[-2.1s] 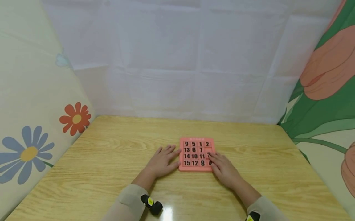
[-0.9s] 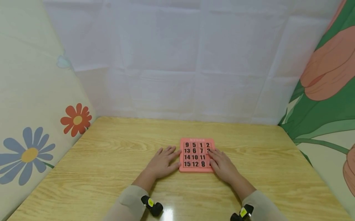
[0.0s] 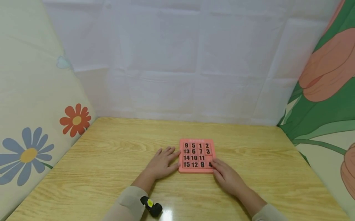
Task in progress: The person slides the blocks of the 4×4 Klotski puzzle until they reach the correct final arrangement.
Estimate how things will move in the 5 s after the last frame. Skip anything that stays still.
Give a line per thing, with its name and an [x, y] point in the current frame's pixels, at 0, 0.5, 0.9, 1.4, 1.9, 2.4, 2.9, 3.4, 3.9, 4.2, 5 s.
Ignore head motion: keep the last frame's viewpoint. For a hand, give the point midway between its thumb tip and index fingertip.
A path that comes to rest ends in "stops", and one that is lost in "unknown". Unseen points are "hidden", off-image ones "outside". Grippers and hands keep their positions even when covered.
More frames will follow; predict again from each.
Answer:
pink number 4 tile: [210, 165] [210, 164] [209, 162] [209, 159] stops
right hand: [200, 164] [200, 169] [199, 166] [199, 163] [198, 162] [196, 162] [190, 168] unknown

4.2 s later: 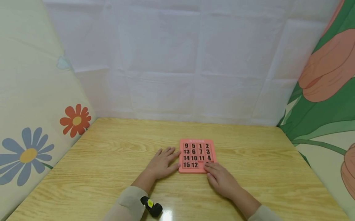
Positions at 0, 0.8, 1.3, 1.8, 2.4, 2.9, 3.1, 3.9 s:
right hand: [194, 169] [197, 168] [190, 168] [181, 169] [183, 169] [187, 169] stops

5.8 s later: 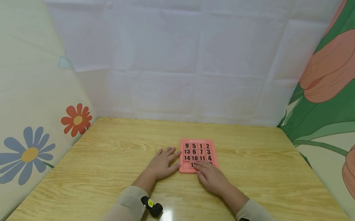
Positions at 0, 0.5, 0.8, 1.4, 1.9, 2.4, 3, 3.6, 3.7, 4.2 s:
pink number 14 tile: [187, 158] [187, 158] [187, 158] [187, 158] [187, 160] [187, 162] stops
right hand: [184, 168] [185, 167] [183, 165] [176, 160] [176, 161] [176, 165] [177, 167] [179, 161] [179, 159] [177, 153]

